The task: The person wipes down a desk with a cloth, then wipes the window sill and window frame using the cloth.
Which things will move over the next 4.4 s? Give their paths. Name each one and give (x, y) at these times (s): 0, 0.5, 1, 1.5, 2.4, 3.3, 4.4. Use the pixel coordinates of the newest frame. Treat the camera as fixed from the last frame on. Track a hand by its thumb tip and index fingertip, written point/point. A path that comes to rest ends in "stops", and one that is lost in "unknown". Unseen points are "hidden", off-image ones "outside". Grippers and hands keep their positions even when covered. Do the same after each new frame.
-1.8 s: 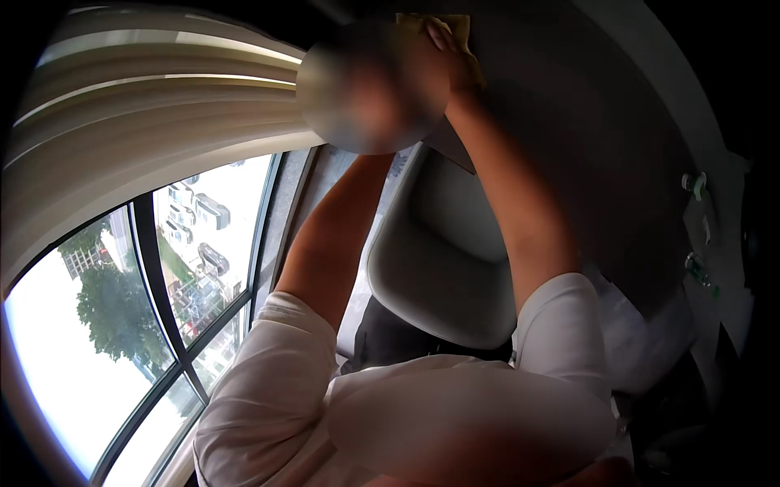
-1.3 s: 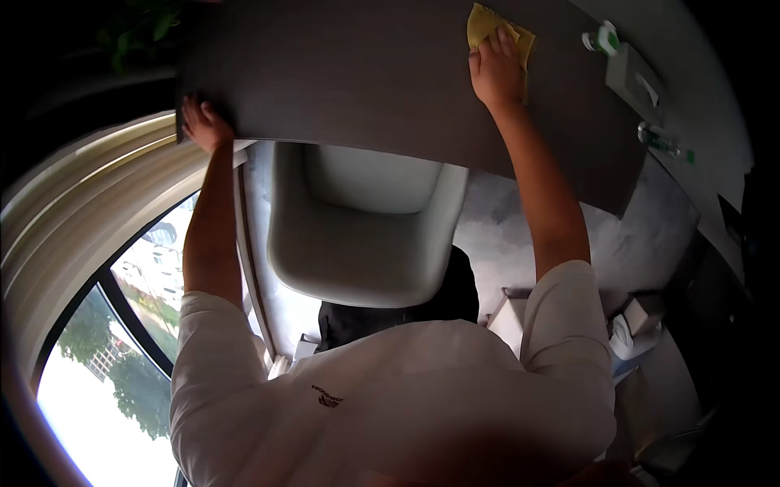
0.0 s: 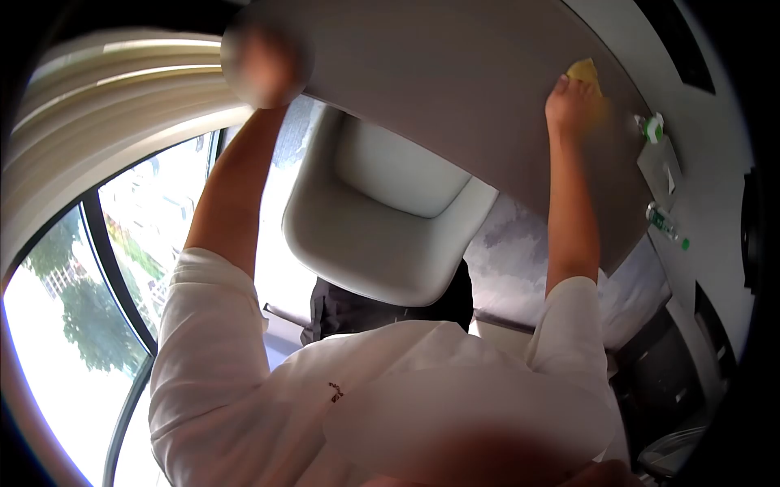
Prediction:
yellow cloth: (585, 83) outside outside outside (575, 34) (622, 90) (503, 54)
right hand: (560, 78)/(569, 78) outside (310, 0)/outside outside (552, 28)/(562, 20) (604, 79)/(612, 81) (474, 51)/(486, 43)

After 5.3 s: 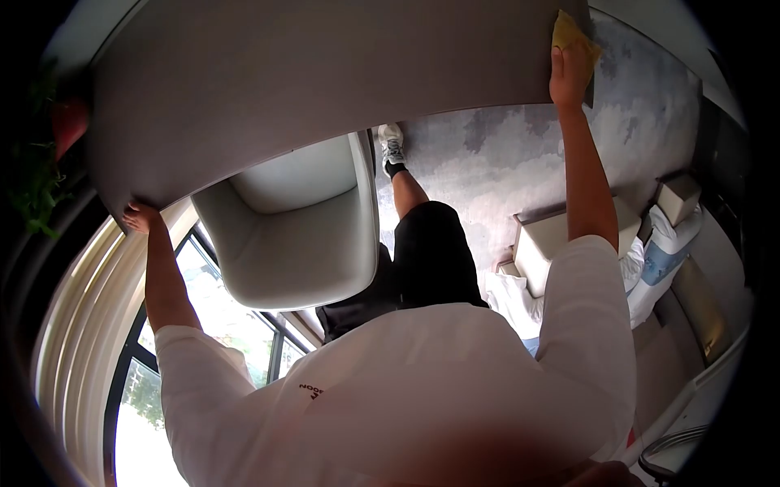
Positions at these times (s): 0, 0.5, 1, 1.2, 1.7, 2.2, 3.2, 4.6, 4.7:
yellow cloth: (574, 44) (520, 51) (369, 75) (423, 64) (485, 86) (525, 105) (565, 106) (411, 121) (402, 120)
left hand: (129, 198)/(121, 207) (131, 196)/(119, 209) (128, 195)/(119, 207) (125, 195)/(118, 207) (138, 191)/(129, 198) (347, 72)/(347, 27) (493, 89)/(499, 57) (499, 87)/(507, 61) (497, 86)/(506, 61)
right hand: (553, 47)/(555, 34) (489, 64)/(499, 59) (345, 108)/(344, 89) (404, 92)/(409, 74) (543, 83)/(554, 82) (529, 106)/(516, 88) (572, 110)/(563, 95) (419, 124)/(405, 99) (420, 121)/(403, 97)

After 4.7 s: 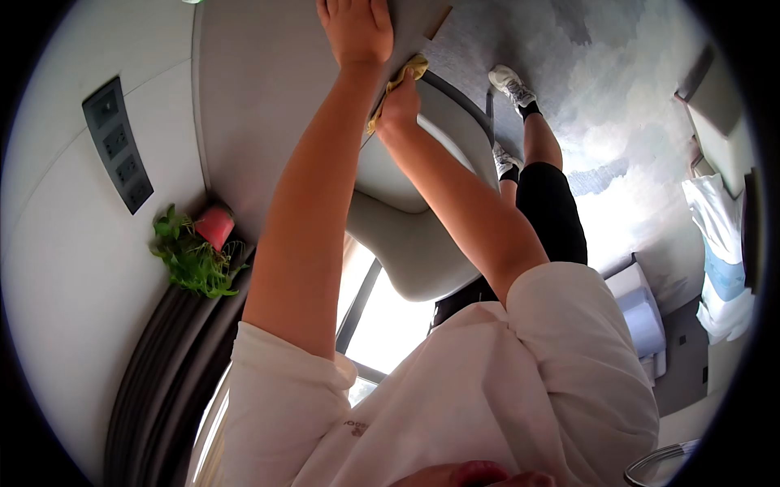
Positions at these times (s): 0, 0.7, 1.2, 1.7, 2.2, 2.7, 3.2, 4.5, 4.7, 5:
yellow cloth: (403, 80) outside hidden outside outside outside outside outside outside hidden
right hand: (413, 69)/(390, 63) outside unknown

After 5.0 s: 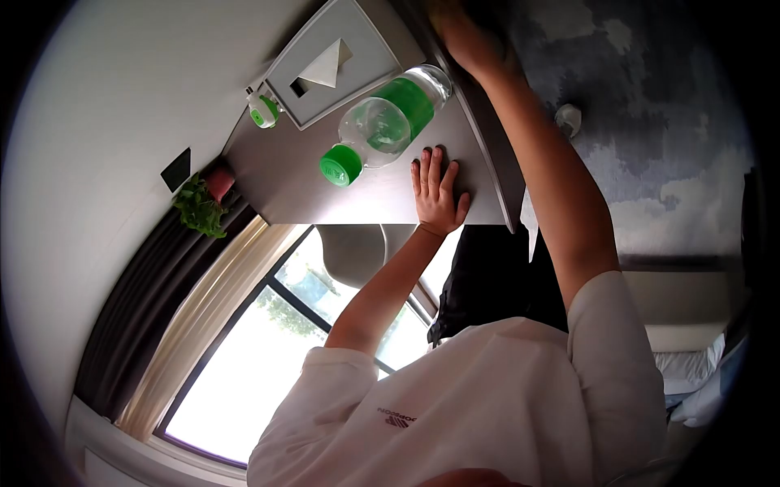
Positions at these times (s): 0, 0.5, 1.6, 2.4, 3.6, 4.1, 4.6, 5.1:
yellow cloth: (439, 12) hidden hidden (500, 98) (520, 126) (517, 96) (527, 186) (508, 73)
right hand: (431, 19)/(422, 5) (464, 8)/(460, 5) (494, 84)/(494, 72) (495, 124)/(490, 105) (515, 143)/(515, 132) (508, 104)/(505, 97) (521, 146)/(521, 128) (506, 96)/(504, 90)

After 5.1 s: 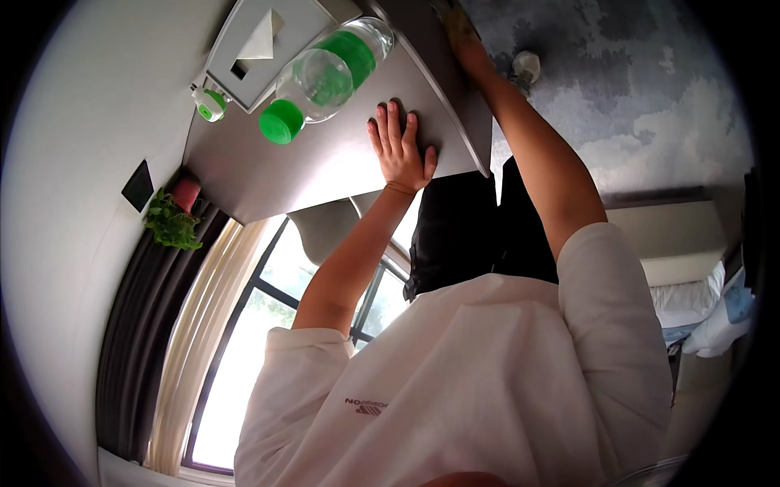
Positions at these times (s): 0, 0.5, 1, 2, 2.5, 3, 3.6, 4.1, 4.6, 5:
yellow cloth: (455, 22) (504, 95) (477, 129) (420, 200) (337, 239) (349, 279) (371, 322) (370, 319) (339, 306) (355, 314)
left hand: (432, 147)/(412, 113) (433, 147)/(413, 113) (408, 150)/(389, 124) (343, 279)/(341, 275) (288, 444)/(283, 446) (358, 465)/(355, 467) (398, 457)/(395, 459) (384, 438)/(381, 440) (361, 420)/(359, 422) (366, 414)/(365, 417)
right hand: (456, 45)/(453, 39) (489, 98)/(479, 99) (459, 107)/(442, 91) (409, 185)/(404, 192) (317, 235)/(329, 238) (334, 281)/(342, 278) (361, 325)/(371, 324) (360, 320)/(368, 320) (338, 305)/(344, 305) (345, 314)/(350, 315)

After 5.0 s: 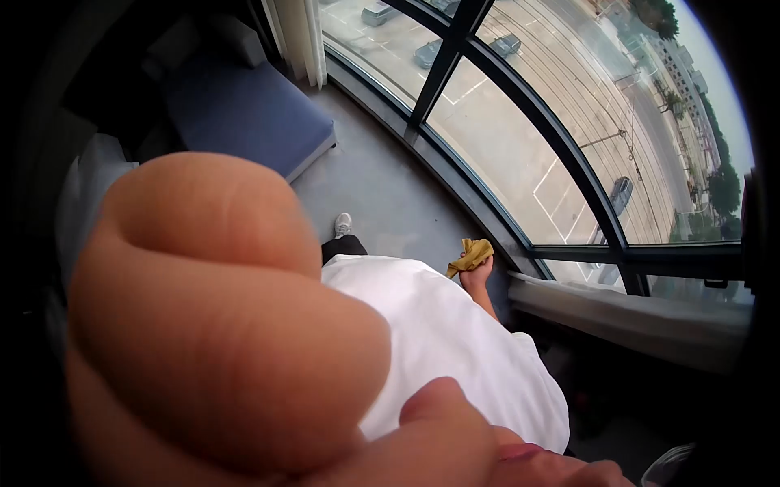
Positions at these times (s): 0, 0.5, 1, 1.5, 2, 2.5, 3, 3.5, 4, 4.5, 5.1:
yellow cloth: (470, 256) (450, 224) (443, 152) (420, 128) (394, 110) (386, 112) (418, 138) (423, 143) (383, 108) (349, 82) (357, 87)
left hand: (397, 361)/(402, 397) (382, 94)/(384, 91) (392, 101)/(395, 104) (330, 105)/(332, 100) (329, 116)/(328, 115) (330, 117)/(328, 116) (330, 116)/(329, 115) (332, 115)/(330, 115) (338, 107)/(337, 106) (361, 97)/(360, 95) (359, 93)/(356, 94)
right hand: (490, 251)/(479, 241) (470, 230)/(462, 214) (465, 148)/(448, 141) (431, 122)/(421, 120) (397, 105)/(393, 108) (384, 117)/(380, 109) (414, 145)/(413, 135) (420, 149)/(419, 139) (379, 113)/(377, 104) (344, 88)/(343, 79) (355, 93)/(352, 85)

